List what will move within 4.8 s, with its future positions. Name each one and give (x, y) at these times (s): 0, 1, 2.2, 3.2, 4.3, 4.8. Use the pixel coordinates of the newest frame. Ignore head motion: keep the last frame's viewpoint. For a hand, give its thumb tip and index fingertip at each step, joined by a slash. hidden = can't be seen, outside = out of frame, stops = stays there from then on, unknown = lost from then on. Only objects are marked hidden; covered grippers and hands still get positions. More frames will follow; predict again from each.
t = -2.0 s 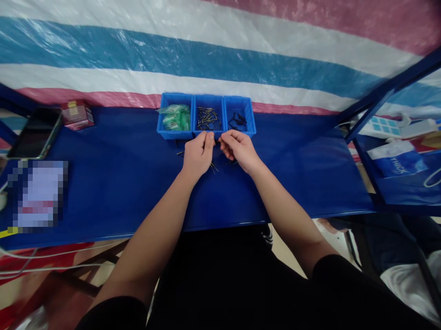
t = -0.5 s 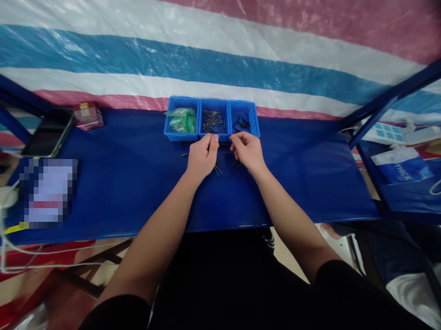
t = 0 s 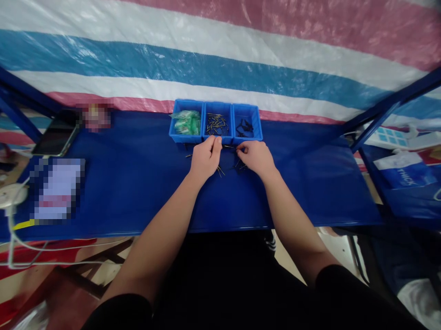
small metal pin: (237, 150) (227, 142) stops
right hand: (240, 152)/(237, 151) (229, 144)/(227, 144) (227, 143)/(224, 145) (226, 144)/(226, 143) (228, 140)/(231, 137) (228, 140)/(229, 140)

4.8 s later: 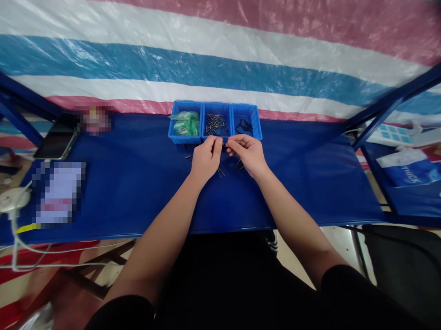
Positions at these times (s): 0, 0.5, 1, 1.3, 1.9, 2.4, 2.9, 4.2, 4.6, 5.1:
small metal pin: (226, 144) (236, 136) hidden hidden hidden hidden hidden hidden hidden hidden
small metal pin: hidden hidden hidden (235, 157) (228, 142) stops
right hand: (227, 141)/(228, 141) (239, 134)/(239, 134) (245, 159)/(236, 157) (241, 159)/(234, 157) (228, 146)/(228, 143) (229, 139)/(228, 137) (228, 143)/(225, 140) (229, 140)/(226, 147) (228, 143)/(224, 141) (227, 144)/(223, 142)

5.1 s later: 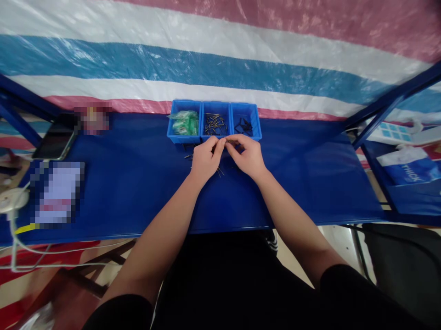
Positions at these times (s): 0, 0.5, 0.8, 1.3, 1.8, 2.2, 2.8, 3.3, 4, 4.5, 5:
small black pin piece: hidden hidden hidden hidden hidden hidden hidden (230, 159) (226, 142) stops
left hand: (225, 140)/(219, 152) (226, 145)/(226, 142) (224, 142)/(224, 141) (220, 138)/(218, 150) (218, 137)/(216, 151) (219, 138)/(218, 151) (219, 138)/(217, 151) (219, 138)/(218, 151) (225, 142)/(222, 149) (222, 142)/(223, 143) (223, 142)/(222, 143)
right hand: (226, 143)/(222, 141) (228, 140)/(227, 139) (225, 140)/(226, 140) (227, 136)/(228, 149) (231, 135)/(230, 141) (227, 137)/(223, 140) (235, 166)/(235, 158) (233, 162)/(228, 161) (226, 147)/(224, 144) (226, 141)/(227, 139) (226, 143)/(226, 141)

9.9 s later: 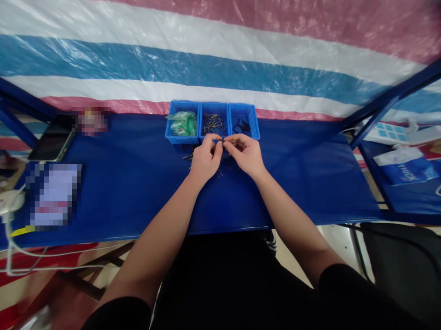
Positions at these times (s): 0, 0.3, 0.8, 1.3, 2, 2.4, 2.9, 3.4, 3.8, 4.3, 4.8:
small black pin piece: (223, 140) (224, 141) (225, 140) (224, 141) (228, 141) (228, 140) (228, 141) (241, 133) hidden hidden hidden
left hand: (221, 143)/(221, 141) (222, 142)/(221, 147) (224, 143)/(223, 140) (222, 141)/(222, 148) (228, 145)/(223, 151) (228, 145)/(224, 149) (226, 143)/(222, 152) stops
right hand: (224, 143)/(223, 141) (224, 144)/(223, 141) (225, 142)/(224, 140) (223, 144)/(223, 142) (227, 138)/(229, 152) (227, 137)/(230, 152) (226, 136)/(228, 149) (245, 136)/(241, 131) (241, 139)/(237, 136) (232, 167)/(235, 159) (234, 169)/(230, 162)

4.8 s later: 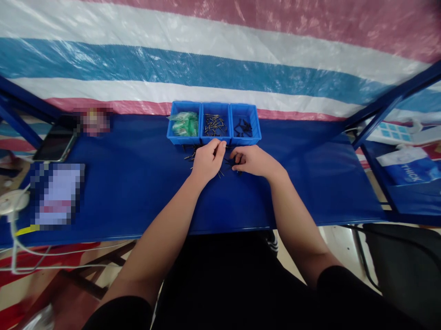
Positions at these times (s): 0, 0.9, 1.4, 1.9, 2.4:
small metal pin: hidden (227, 160) (227, 159) (230, 145) (229, 145)
right hand: (235, 169)/(231, 162) (230, 163)/(225, 164) (232, 162)/(226, 163) (233, 148)/(231, 147) (232, 147)/(232, 144)

